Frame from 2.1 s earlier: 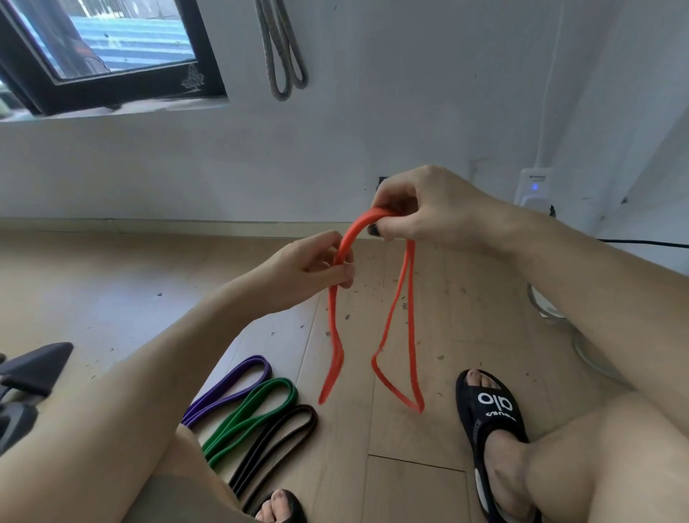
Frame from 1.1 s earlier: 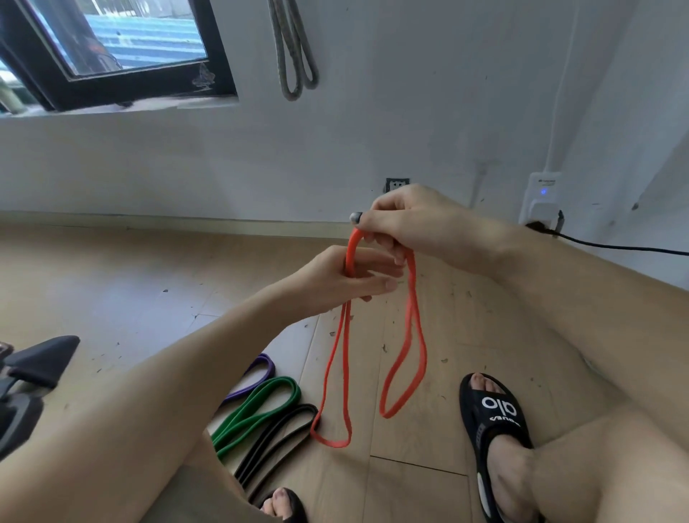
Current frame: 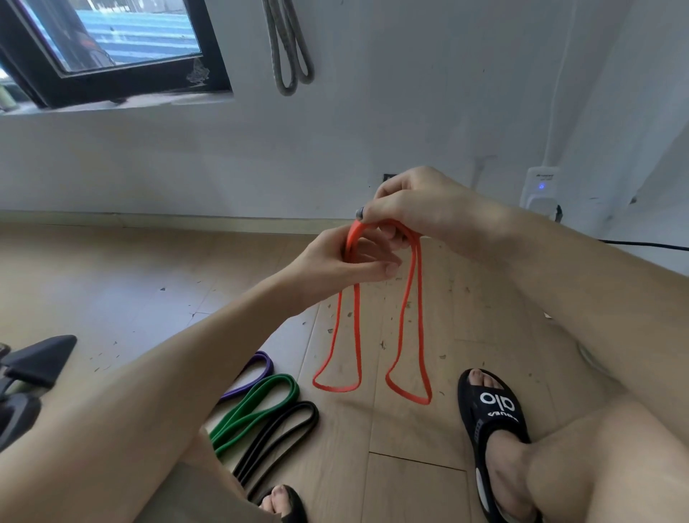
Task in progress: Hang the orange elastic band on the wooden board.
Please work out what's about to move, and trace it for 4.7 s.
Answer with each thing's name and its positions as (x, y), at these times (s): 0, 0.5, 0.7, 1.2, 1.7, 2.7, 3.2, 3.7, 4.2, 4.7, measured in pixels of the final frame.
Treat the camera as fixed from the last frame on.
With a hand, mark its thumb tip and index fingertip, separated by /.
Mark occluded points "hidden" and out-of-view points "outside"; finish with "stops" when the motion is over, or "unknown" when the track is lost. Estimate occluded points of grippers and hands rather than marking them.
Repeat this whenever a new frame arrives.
orange elastic band: (353, 237) (359, 247) (357, 244) (354, 276) (343, 277) (349, 304) (342, 292) (356, 264) (362, 249) (358, 258)
left hand: (391, 271)/(390, 250) (406, 270)/(411, 251) (399, 256)/(405, 253) (372, 250)/(375, 252) (359, 246)/(364, 256) (363, 285)/(357, 283) (360, 270)/(360, 275) (361, 280)/(361, 278) (353, 270)/(357, 264) (360, 285)/(359, 276)
right hand: (359, 213)/(374, 229) (341, 187)/(366, 213) (347, 180)/(361, 206) (386, 191)/(390, 181) (395, 217)/(397, 197) (354, 183)/(375, 205) (389, 209)/(408, 241) (332, 221)/(347, 231) (378, 202)/(392, 245) (342, 229)/(365, 248)

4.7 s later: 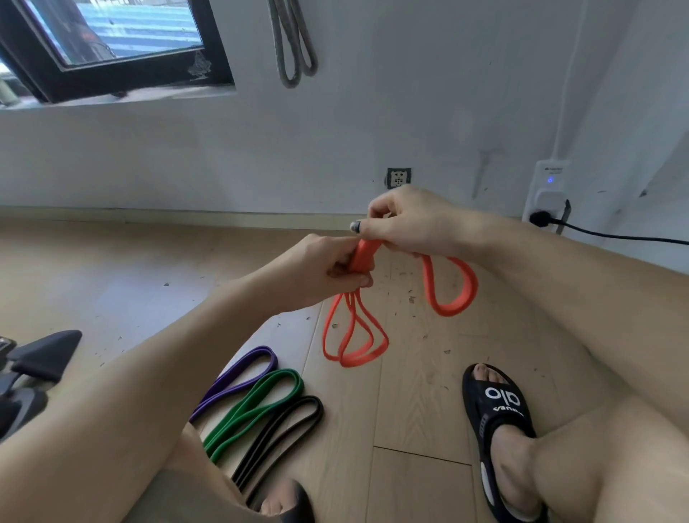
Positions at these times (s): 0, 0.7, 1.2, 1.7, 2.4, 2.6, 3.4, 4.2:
orange elastic band: (365, 252) (373, 247) (369, 245) (369, 246) (374, 238) (376, 232) (392, 151) outside
left hand: (367, 280)/(366, 270) (355, 278)/(358, 271) (353, 276)/(360, 271) (353, 282)/(354, 278) (354, 272)/(353, 273) (352, 264)/(360, 266) (361, 170)/(375, 175) outside
right hand: (349, 223)/(372, 242) (383, 209)/(403, 232) (377, 208)/(394, 232) (377, 206)/(394, 231) (384, 198)/(405, 222) (389, 192)/(407, 217) (411, 124)/(425, 149) outside

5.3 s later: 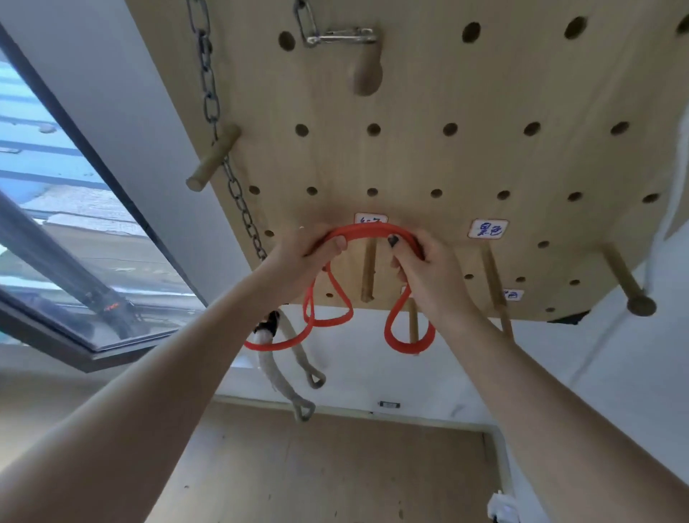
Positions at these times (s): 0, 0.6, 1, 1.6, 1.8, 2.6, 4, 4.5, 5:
orange elastic band: (366, 230) (371, 239) (372, 239) (374, 239) (374, 239) (367, 242) (385, 240) (372, 239) (370, 240)
left hand: (345, 239)/(343, 257) (352, 251)/(350, 265) (360, 265)/(349, 275) (346, 271)/(338, 267) (350, 269)/(342, 270) (354, 249)/(344, 238) (363, 252)/(369, 233) (351, 274)/(343, 244) (345, 296)/(322, 274)
right hand: (394, 235)/(387, 246) (387, 248)/(378, 252) (384, 250)/(376, 253) (386, 251)/(377, 255) (386, 251)/(377, 255) (386, 257)/(377, 260) (383, 262)/(400, 263) (384, 272)/(399, 274) (371, 276)/(403, 267)

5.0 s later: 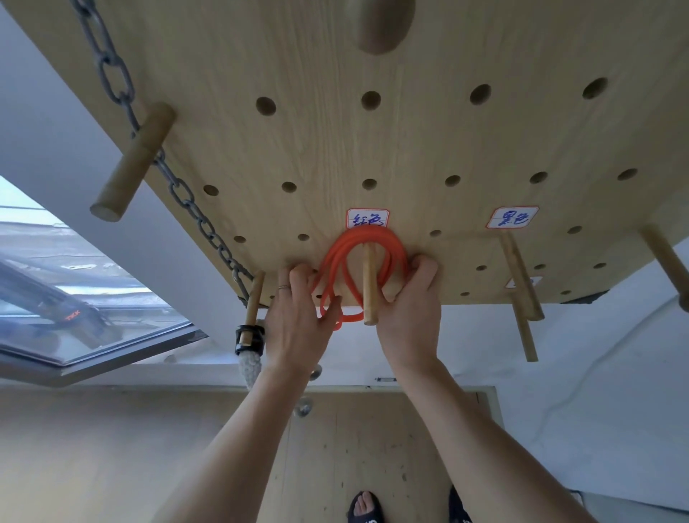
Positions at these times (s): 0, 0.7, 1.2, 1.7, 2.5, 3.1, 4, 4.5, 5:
left hand: (339, 300)/(309, 280) (326, 295)/(313, 287) (309, 292)/(305, 288) (305, 292)/(301, 286) (328, 294)/(304, 291) (342, 296)/(320, 274) (335, 267)/(326, 255) (333, 283)/(339, 233) (343, 263)/(355, 233)
right hand: (368, 278)/(406, 265) (329, 287)/(345, 285) (323, 272)/(358, 264) (341, 272)/(354, 269) (335, 282)/(344, 282) (357, 312)/(359, 290) (385, 267)/(396, 271) (386, 268)/(398, 273) (376, 254)/(399, 252)

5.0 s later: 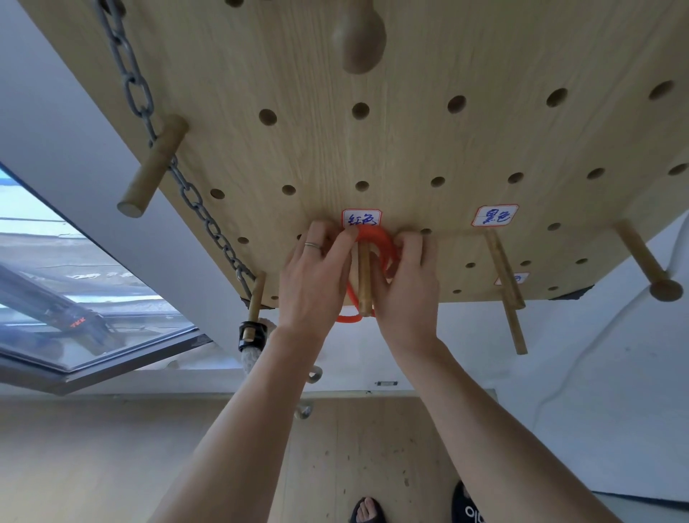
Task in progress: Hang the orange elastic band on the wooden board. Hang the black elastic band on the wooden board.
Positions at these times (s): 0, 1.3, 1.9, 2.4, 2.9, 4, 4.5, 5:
orange elastic band: (370, 234) (334, 235) stops
black elastic band: hidden outside outside outside outside outside (364, 461) (466, 355)
left hand: (340, 261)/(350, 233) outside outside outside outside outside (372, 475)/(360, 471) (466, 371)/(463, 355)
right hand: (370, 251)/(393, 250) (307, 516)/(306, 502) outside outside outside outside (399, 484)/(374, 479) (485, 333)/(515, 374)

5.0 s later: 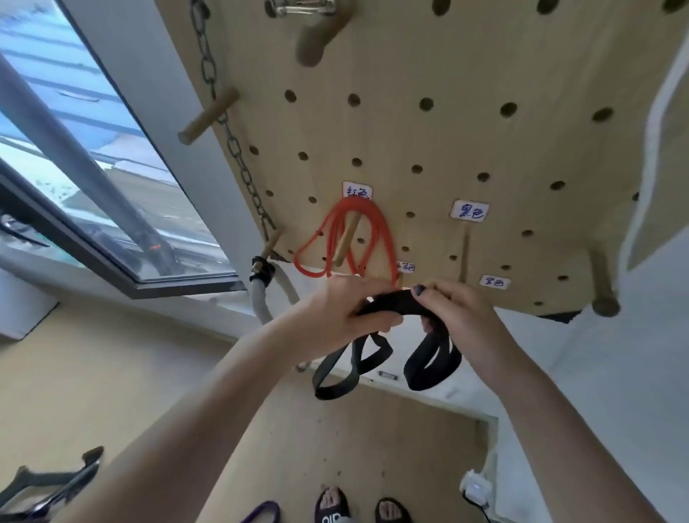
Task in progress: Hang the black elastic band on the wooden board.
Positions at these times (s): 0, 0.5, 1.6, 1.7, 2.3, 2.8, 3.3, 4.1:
black elastic band: (393, 302) (448, 265) (493, 227) (482, 230) (472, 230) (478, 227) (467, 227) (463, 231)
left hand: (393, 317)/(397, 307) (439, 275)/(440, 274) (470, 241)/(484, 228) (467, 242)/(483, 227) (450, 236)/(452, 224) (445, 236)/(458, 210) (443, 245)/(439, 228) (439, 259)/(427, 256)
right hand: (412, 289)/(420, 320) (454, 289)/(450, 282) (495, 239)/(498, 226) (498, 228)/(492, 231) (485, 226)/(486, 231) (481, 237)/(499, 225) (485, 257)/(490, 236) (472, 261)/(489, 260)

